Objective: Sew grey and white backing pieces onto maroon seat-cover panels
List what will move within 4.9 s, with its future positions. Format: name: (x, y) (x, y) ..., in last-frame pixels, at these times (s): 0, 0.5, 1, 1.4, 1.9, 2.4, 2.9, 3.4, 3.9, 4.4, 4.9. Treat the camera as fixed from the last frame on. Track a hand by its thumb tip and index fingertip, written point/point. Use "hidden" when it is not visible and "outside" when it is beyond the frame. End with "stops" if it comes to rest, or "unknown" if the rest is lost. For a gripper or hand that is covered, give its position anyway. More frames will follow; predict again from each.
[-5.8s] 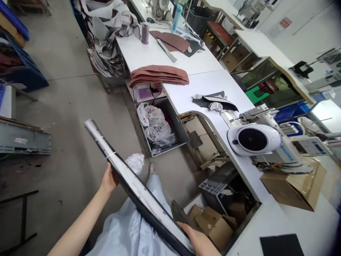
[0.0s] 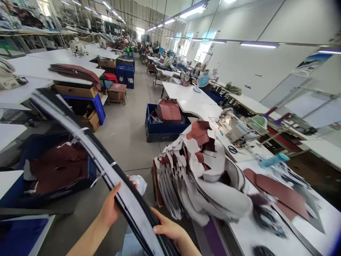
bundle of long grey and white strips: (128, 203) (138, 123) (156, 102) (176, 100) (188, 99) (200, 100) (210, 103) (212, 105) (218, 101) (222, 97) (221, 95)
clear bag of white labels: (137, 185) (141, 129) (149, 114) (178, 118) (186, 108) (201, 112) (209, 113) (218, 114) (213, 111) (210, 108) (206, 106)
white fabric tie: (105, 171) (130, 110) (157, 84) (180, 86) (193, 92) (208, 96) hidden hidden hidden (223, 90) (220, 87)
left hand: (125, 183)/(129, 178) (130, 105)/(134, 107) (159, 96)/(160, 99) (179, 97)/(180, 99) (194, 93)/(195, 94) (209, 96)/(210, 97) (222, 97)/(223, 98) (228, 98)/(228, 99) (225, 96)/(226, 97) (222, 93)/(222, 93) (219, 91)/(219, 91)
right hand: (155, 233)/(144, 210) (153, 139)/(149, 138) (153, 108)/(159, 110) (169, 108)/(178, 107) unknown

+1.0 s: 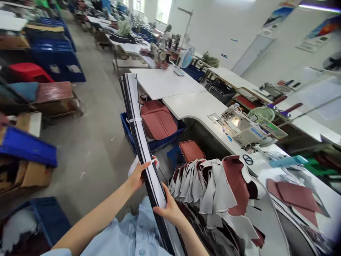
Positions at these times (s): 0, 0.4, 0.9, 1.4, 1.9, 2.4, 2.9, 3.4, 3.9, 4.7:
bundle of long grey and white strips: (149, 174) (177, 135) (191, 117) (206, 111) (222, 115) (224, 116) (227, 105) (232, 97) (228, 93) (217, 108)
clear bag of white labels: (136, 168) (181, 148) (181, 118) (203, 120) (213, 119) (222, 118) (215, 112) (208, 108) (202, 104) (194, 105)
white fabric tie: (134, 120) (175, 99) (192, 99) (212, 99) hidden hidden hidden (227, 82) (221, 77) (210, 90)
left hand: (152, 163)/(153, 158) (182, 130)/(183, 129) (194, 101)/(195, 102) (217, 100)/(216, 101) (233, 99)/(233, 100) (240, 98)/(239, 98) (231, 91)/(231, 92) (223, 85)/(223, 85) (218, 82)/(218, 81) (208, 85)/(207, 89)
right hand: (154, 210)/(159, 181) (174, 163)/(185, 148) unknown

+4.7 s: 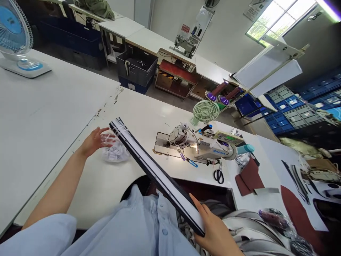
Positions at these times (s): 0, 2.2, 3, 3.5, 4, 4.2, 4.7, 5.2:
bundle of long grey and white strips: (160, 178) (193, 234) hidden hidden outside outside outside (245, 191)
white fabric tie: (119, 130) (173, 184) hidden hidden hidden hidden hidden hidden
left hand: (103, 128)/(111, 129) (175, 190)/(175, 187) unknown
right hand: (201, 233)/(191, 195) outside unknown

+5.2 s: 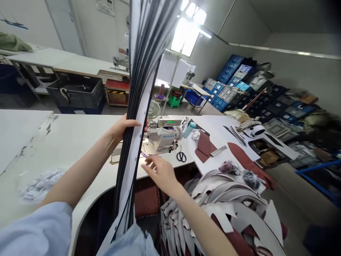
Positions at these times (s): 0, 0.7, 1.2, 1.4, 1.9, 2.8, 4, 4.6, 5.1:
bundle of long grey and white strips: (134, 135) (109, 134) (97, 124) (93, 129) (89, 134) (89, 139) (73, 135) (77, 134) (119, 130)
left hand: (143, 125)/(149, 120) (108, 123)/(108, 107) (104, 122)/(105, 115) (102, 129)/(100, 116) (99, 138)/(96, 122) (93, 137)/(94, 125) (69, 133)/(82, 125) (78, 135)/(85, 125) (126, 140)/(131, 135)
right hand: (143, 165)/(147, 162) (136, 157)/(137, 161) (142, 147)/(136, 142) (134, 159)/(121, 148) (125, 177)/(129, 181) (120, 173)/(120, 170) (114, 168)/(99, 159) (107, 178)/(98, 161) (129, 193)/(139, 165)

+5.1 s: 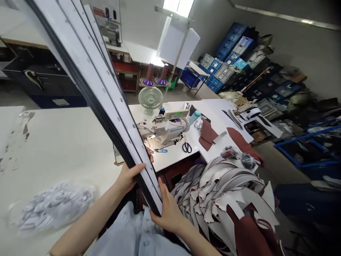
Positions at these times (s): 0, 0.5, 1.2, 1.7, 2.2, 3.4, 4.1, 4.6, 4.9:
bundle of long grey and white strips: (128, 142) (220, 129) (210, 123) (197, 133) (194, 136) (192, 140) (192, 139) (191, 136) (191, 135)
left hand: (147, 163)/(149, 153) (246, 141)/(238, 133) (218, 107)/(218, 107) unknown
right hand: (153, 212)/(157, 178) (204, 172)/(219, 158) (214, 133)/(219, 122) (203, 141)/(203, 131) (197, 142)/(198, 132) (192, 143)/(194, 134) (192, 141)/(196, 134) (189, 135)/(192, 128) (191, 134)/(193, 128)

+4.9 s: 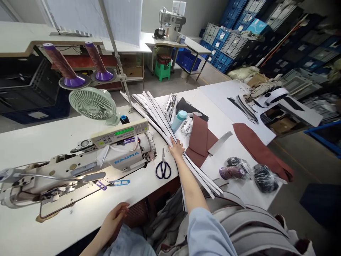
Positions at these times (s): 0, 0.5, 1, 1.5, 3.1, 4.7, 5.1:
bundle of long grey and white strips: (173, 144) (174, 143) (173, 143) (171, 145) (139, 130) stops
small rectangular maroon panel: (199, 135) (199, 135) (199, 135) (199, 135) (203, 144) hidden hidden
left hand: (127, 209)/(129, 206) (125, 213)/(127, 211) (118, 216)/(121, 213) (114, 222)/(118, 218) (126, 216)/(127, 214) (29, 255)/(39, 243) outside
right hand: (169, 145)/(173, 136) (172, 143)/(175, 135) (174, 144)/(178, 136) (172, 148)/(178, 138) (203, 151)/(203, 152) unknown

